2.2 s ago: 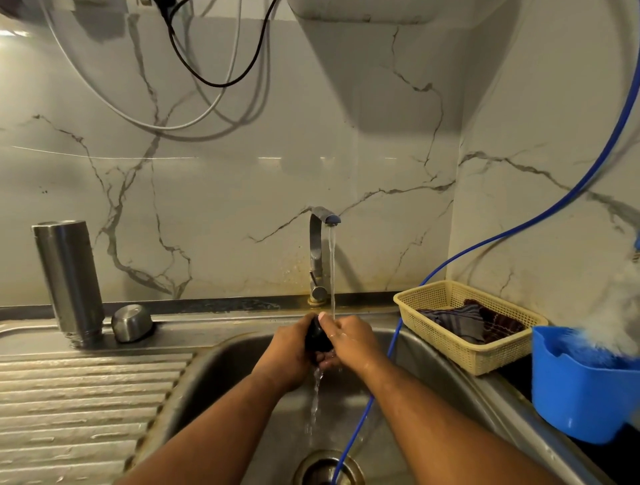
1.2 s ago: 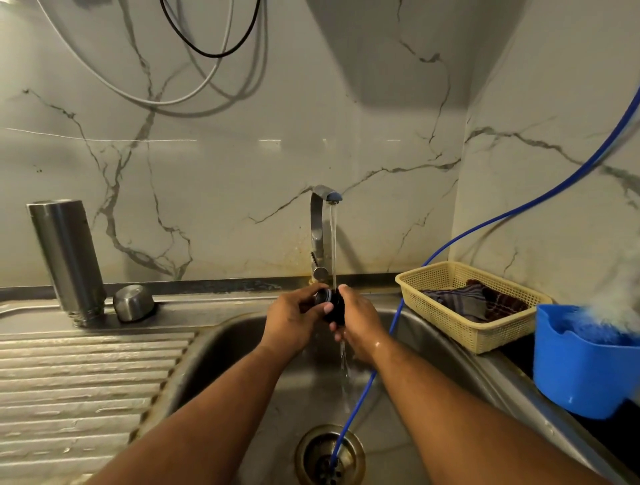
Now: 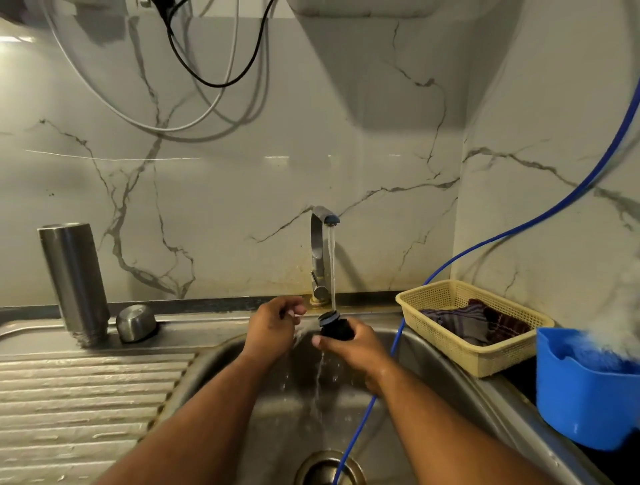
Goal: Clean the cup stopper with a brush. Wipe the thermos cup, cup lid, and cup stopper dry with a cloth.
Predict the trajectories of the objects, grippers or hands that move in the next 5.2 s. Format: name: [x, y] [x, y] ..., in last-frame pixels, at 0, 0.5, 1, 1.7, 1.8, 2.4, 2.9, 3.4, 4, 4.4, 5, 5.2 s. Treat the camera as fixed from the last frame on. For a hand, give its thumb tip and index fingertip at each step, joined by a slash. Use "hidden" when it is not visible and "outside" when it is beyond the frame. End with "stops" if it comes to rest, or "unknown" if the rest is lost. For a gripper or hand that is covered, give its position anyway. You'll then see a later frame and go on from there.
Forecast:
black cup stopper: [336, 327] [330, 339] [323, 338] [299, 313] [307, 364] [317, 387] [305, 387] [222, 330] [170, 322] [167, 323] [162, 325] [162, 325]
left hand: [289, 313]/[302, 300] [303, 307]/[307, 273] [303, 319]/[308, 283] [252, 371]/[257, 333] [248, 372]/[257, 335] [229, 376]/[252, 344] [215, 366]/[238, 345] [156, 370]/[169, 335] [142, 358]/[152, 330] [186, 346]/[186, 332] [352, 392]/[352, 346] [338, 404]/[339, 353]
right hand: [312, 338]/[328, 319] [314, 355]/[324, 330] [319, 319]/[318, 328] [297, 313]/[304, 291] [294, 376]/[296, 350] [306, 396]/[312, 371] [287, 398]/[296, 375] [218, 348]/[231, 316] [163, 335]/[180, 309] [239, 307]/[230, 309] [462, 304]/[451, 288] [461, 336]/[465, 300]

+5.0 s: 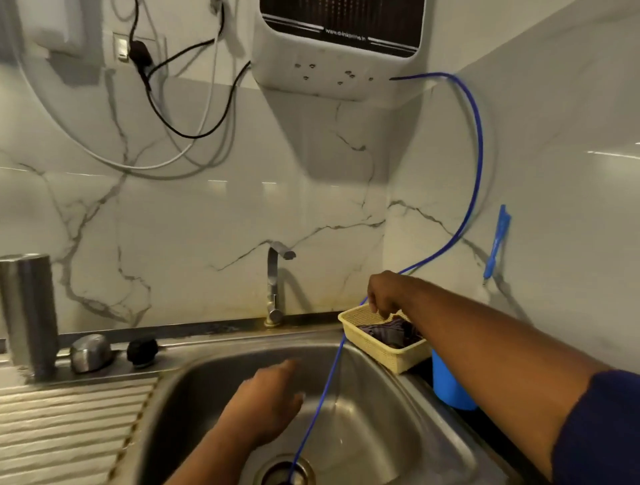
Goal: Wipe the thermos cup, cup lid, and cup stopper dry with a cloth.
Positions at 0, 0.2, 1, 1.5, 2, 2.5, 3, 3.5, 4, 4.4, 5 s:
purple and grey checked cloth: [387, 333] [378, 333] [377, 287] [341, 299] [276, 353] [252, 318] [259, 374] [281, 401] [275, 369] [276, 403] [265, 396]
left hand: [307, 390]/[306, 355] [296, 401]/[296, 363] [289, 387]/[290, 354] [292, 353]/[280, 326] [251, 313]/[257, 312] [206, 233]/[228, 250] [217, 315]/[225, 311] [229, 365]/[224, 311] [214, 337]/[224, 340] [222, 330]/[230, 338] [211, 338]/[224, 345]
right hand: [385, 318]/[378, 306] [385, 342]/[389, 315] [389, 265]/[391, 266] [351, 231]/[345, 241] [270, 247]/[266, 258] [296, 221]/[279, 238] [290, 319]/[280, 301] [303, 340]/[299, 300] [306, 322]/[308, 323] [299, 313]/[298, 319] [305, 346]/[296, 347]

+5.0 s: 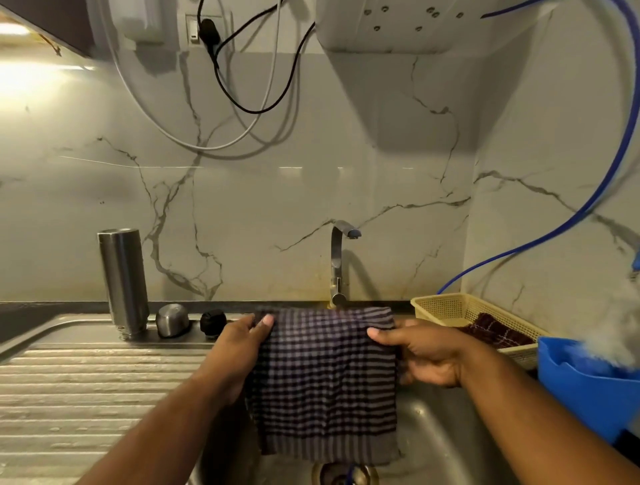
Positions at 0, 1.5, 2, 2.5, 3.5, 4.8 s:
stainless steel thermos cup: [124, 283] [124, 283] [126, 281] [185, 271] [291, 342] [297, 357]
purple and grey checked cloth: [325, 384] [341, 378] [330, 376] [342, 352] [317, 316] [331, 310]
left hand: [271, 318]/[284, 326] [167, 281]/[140, 277] [147, 294]/[116, 287] [206, 260]/[201, 273] [285, 305]/[314, 334] [278, 297]/[324, 333]
right hand: [369, 337]/[359, 336] [333, 332]/[321, 340] [332, 333]/[320, 338] [348, 310]/[347, 311] [326, 345]/[285, 301] [326, 343]/[290, 304]

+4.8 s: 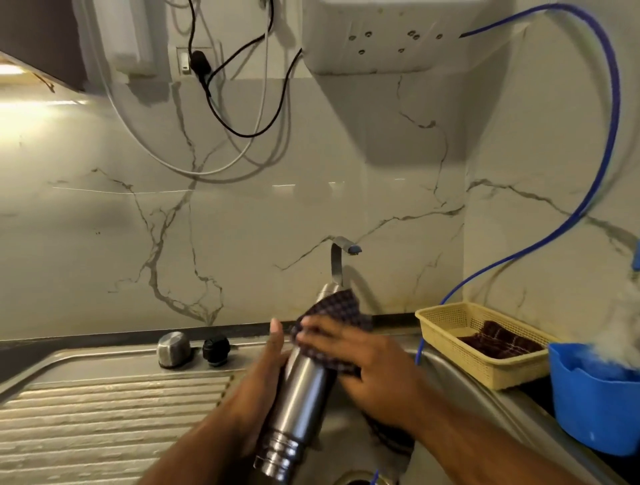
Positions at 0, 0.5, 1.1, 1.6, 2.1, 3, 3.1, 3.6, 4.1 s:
stainless steel thermos cup: [307, 381] [289, 378] [295, 389] [284, 388] [291, 403] [288, 377] [274, 368] [277, 382] [290, 390]
purple and grey checked cloth: [338, 330] [327, 344] [307, 366] [283, 389] [314, 365] [304, 362] [290, 411] [297, 401] [292, 410]
left hand: [283, 320]/[333, 354] [292, 331]/[322, 358] [285, 334]/[321, 375] [277, 338]/[306, 366] [288, 338]/[317, 373] [281, 321]/[312, 349] [279, 316]/[308, 358] [277, 321]/[312, 355] [283, 329]/[316, 358]
right hand: [336, 364]/[297, 327] [337, 375]/[292, 336] [313, 406]/[266, 373] [289, 433]/[241, 419] [320, 397]/[272, 359] [308, 386]/[265, 367] [309, 445]/[270, 428] [322, 422]/[276, 413] [323, 419]/[273, 428]

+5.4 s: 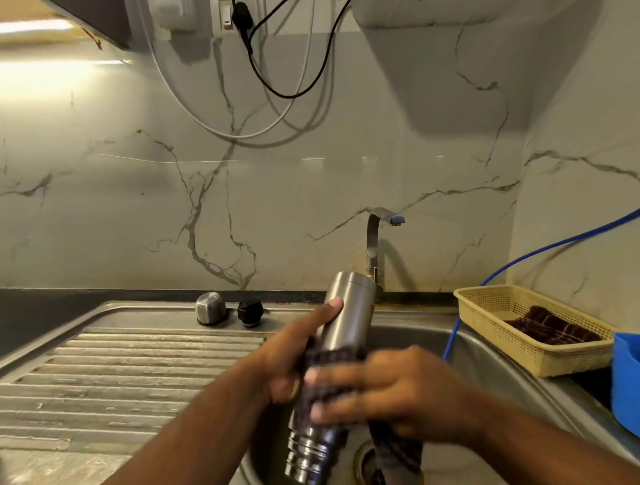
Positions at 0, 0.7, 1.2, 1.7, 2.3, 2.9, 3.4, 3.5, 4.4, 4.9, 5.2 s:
stainless steel thermos cup: [331, 372] [334, 374] [335, 352] [361, 367] [356, 352] [351, 338] [293, 354] [293, 336] [344, 317] [392, 312] [420, 286]
purple and grey checked cloth: [340, 385] [351, 364] [373, 322] [389, 342] [374, 342] [398, 367] [383, 378] [373, 371] [438, 360] [396, 388] [395, 350]
left hand: [347, 304]/[366, 342] [335, 288]/[365, 324] [360, 326]/[353, 295] [388, 393]/[396, 344] [388, 391]/[390, 358] [377, 362]/[361, 288] [397, 337]/[381, 291] [392, 337]/[375, 297] [310, 349]/[312, 305] [358, 343]/[333, 256] unknown
right hand: [355, 397]/[316, 396] [362, 376]/[318, 369] [383, 340]/[340, 316] [383, 344]/[346, 315] [369, 360]/[355, 350] [392, 329]/[366, 272] [379, 313]/[378, 290] [378, 301]/[381, 289] [409, 377]/[392, 275] [369, 350]/[387, 269] [414, 293]/[421, 265]

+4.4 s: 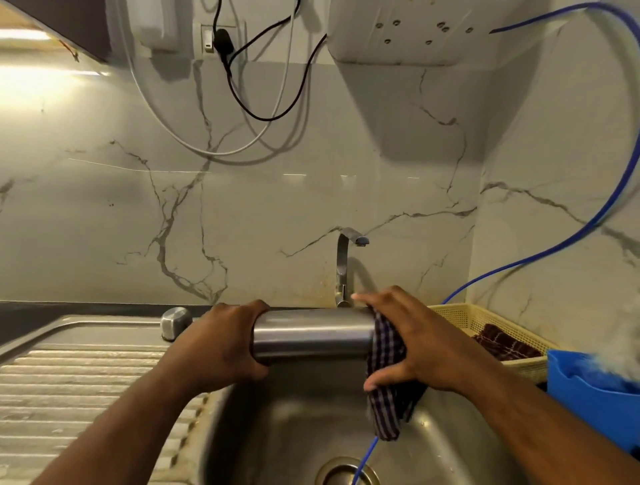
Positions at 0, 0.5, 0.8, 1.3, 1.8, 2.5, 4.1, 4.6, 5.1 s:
stainless steel thermos cup: [305, 334] [350, 329] [376, 304] [386, 333] [375, 350] [391, 319] [385, 329] [379, 327] [379, 314]
purple and grey checked cloth: [390, 375] [351, 403] [351, 366] [380, 328] [402, 324] [392, 338] [450, 324] [423, 317] [372, 353]
left hand: [271, 366]/[276, 322] [315, 359]/[296, 275] unknown
right hand: [363, 392]/[351, 294] [327, 366]/[348, 288] [367, 312]/[379, 284] [403, 274]/[410, 265] [422, 269]/[415, 276] [414, 270]/[397, 264] [452, 270]/[447, 267] [450, 264]/[428, 278] [386, 287]/[385, 286]

